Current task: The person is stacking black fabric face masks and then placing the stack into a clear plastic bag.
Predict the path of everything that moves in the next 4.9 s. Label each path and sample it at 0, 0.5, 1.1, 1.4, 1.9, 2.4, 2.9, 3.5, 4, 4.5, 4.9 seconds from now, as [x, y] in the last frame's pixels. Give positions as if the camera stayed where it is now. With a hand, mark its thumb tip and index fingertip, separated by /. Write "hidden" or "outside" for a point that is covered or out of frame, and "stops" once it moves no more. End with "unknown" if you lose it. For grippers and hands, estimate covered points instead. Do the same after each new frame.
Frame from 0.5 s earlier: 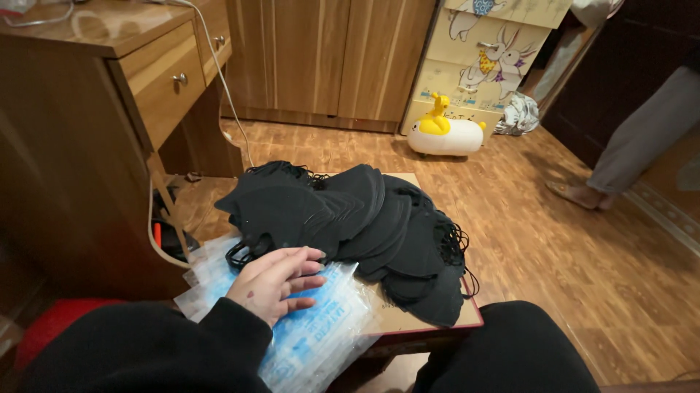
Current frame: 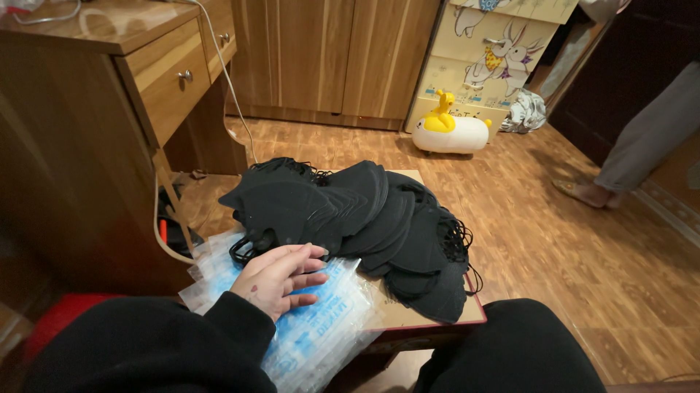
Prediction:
stack of black fabric masks: hidden hidden [425, 241] [438, 228] [377, 258] [339, 263] [322, 257] [321, 256] [325, 258] [342, 280] [333, 266]
black fabric face mask: hidden hidden hidden hidden hidden hidden [419, 242] [421, 237] [424, 202] [350, 263] [336, 261]
left hand: [311, 244]/[323, 253] [306, 244]/[316, 248] [304, 240]/[318, 245] [305, 240]/[319, 247] [304, 234]/[336, 241] [329, 248]/[342, 255] [311, 242]/[327, 252] [311, 241]/[326, 248] [314, 241]/[331, 247] [312, 232]/[352, 251] [328, 246]/[341, 265]

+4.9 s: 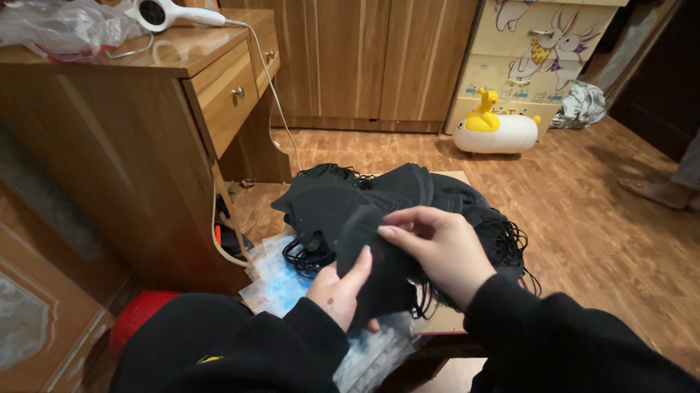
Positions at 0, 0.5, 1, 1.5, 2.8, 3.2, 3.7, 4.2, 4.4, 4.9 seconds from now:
stack of black fabric masks: [377, 267] [344, 252] [339, 252] [345, 250] [378, 274] [384, 282] [352, 249] stops
black fabric face mask: hidden [363, 206] [354, 201] [384, 178] [375, 258] hidden hidden hidden hidden hidden
left hand: [372, 247]/[385, 267] [330, 238]/[344, 266] [326, 239]/[336, 268] [333, 235]/[351, 262] [381, 249]/[391, 262] [387, 250]/[391, 280] [333, 230]/[347, 252] [338, 232]/[349, 255] [336, 232]/[341, 254] [339, 233]/[349, 254]
right hand: [382, 233]/[382, 227] [357, 212]/[374, 196] [348, 216]/[365, 203] [411, 160]/[420, 157] [378, 230]/[375, 199] [367, 243]/[369, 231] [424, 233]/[429, 240] [460, 266]/[478, 242] [464, 255]/[482, 244] [518, 248]/[509, 234]

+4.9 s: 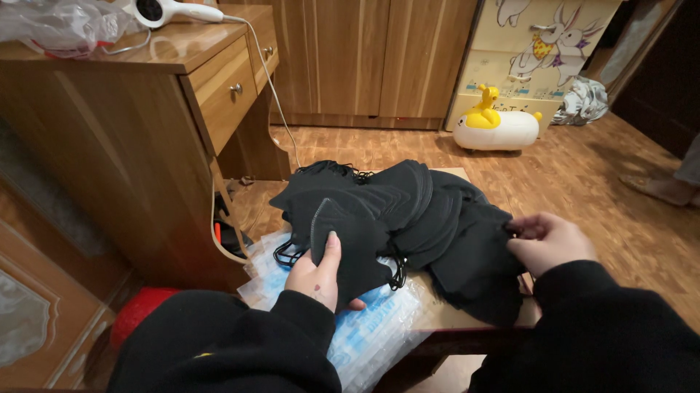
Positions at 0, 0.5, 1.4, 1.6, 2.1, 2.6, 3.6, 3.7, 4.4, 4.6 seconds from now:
stack of black fabric masks: [351, 250] [352, 250] [365, 254] [368, 259] [382, 268] [382, 268] [362, 253] [356, 251] [363, 257] [364, 258]
black fabric face mask: [479, 253] [468, 265] [478, 218] [448, 219] [388, 262] [385, 262] hidden hidden hidden hidden
left hand: [335, 230]/[346, 251] [335, 232]/[346, 250] [352, 239]/[360, 259] [351, 234]/[371, 253] [345, 226]/[395, 248] [381, 255]/[385, 261] [345, 230]/[360, 251] [339, 229]/[355, 248] [349, 237]/[361, 257] [350, 238]/[362, 255]
right hand: [516, 245]/[507, 231] [450, 300]/[449, 252] [488, 208]/[494, 200] [474, 201]/[470, 190] [398, 238]/[408, 239] [396, 245]/[404, 215] [464, 305]/[451, 255] [481, 326]/[460, 259] [501, 340]/[468, 263] [494, 321]/[473, 268]

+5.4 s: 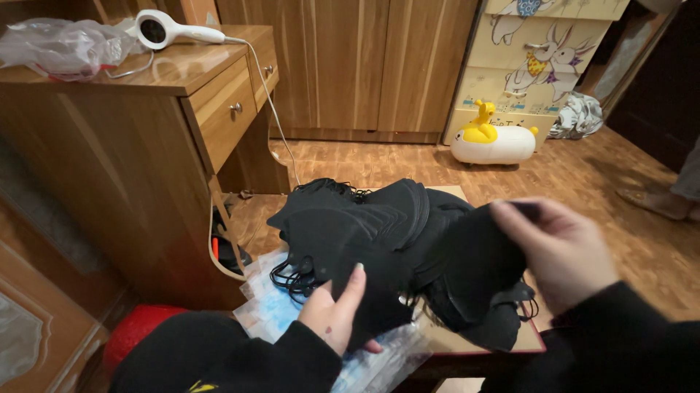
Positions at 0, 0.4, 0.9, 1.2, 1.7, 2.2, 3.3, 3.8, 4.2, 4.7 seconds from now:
stack of black fabric masks: [374, 289] [390, 303] [392, 293] [388, 294] [388, 296] [365, 276] stops
black fabric face mask: [479, 257] [407, 283] [394, 289] [390, 291] hidden hidden hidden hidden hidden hidden
black fabric face mask: hidden hidden hidden hidden hidden hidden [480, 286] [480, 286] [480, 287] [489, 236]
left hand: [363, 264]/[371, 286] [377, 274]/[382, 290] [381, 274]/[391, 286] [382, 283]/[390, 280] [392, 286]/[391, 287] [356, 260]/[366, 277] [361, 260]/[369, 274] stops
right hand: [497, 208]/[491, 208] [435, 237]/[441, 231] [412, 261]/[405, 254] [404, 265]/[396, 259] [394, 278]/[389, 244] [441, 283]/[435, 269] [474, 327]/[468, 275] [473, 323]/[467, 275] [475, 315]/[467, 277] [517, 222]/[516, 214]

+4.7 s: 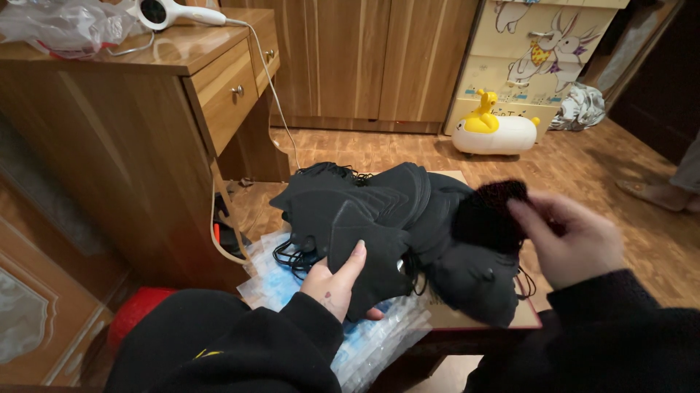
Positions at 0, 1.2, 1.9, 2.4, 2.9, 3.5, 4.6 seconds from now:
stack of black fabric masks: [370, 259] [385, 272] [374, 255] [364, 251] [369, 257] [373, 265] [393, 258]
black fabric face mask: [489, 218] [383, 264] hidden hidden hidden hidden hidden
black fabric face mask: hidden hidden hidden [475, 255] [475, 247] [455, 202] [392, 247]
left hand: [365, 242]/[373, 255] [394, 266]/[395, 264] [361, 233]/[364, 261] [351, 230]/[364, 255] [360, 235]/[368, 257] [362, 239]/[382, 256] [393, 260]/[392, 255]
right hand: [516, 205]/[516, 196] [396, 248]/[390, 225] [419, 265]/[423, 245] [482, 244]/[511, 232] [482, 237]/[492, 236] [488, 196]/[494, 182] [393, 253]/[404, 213]

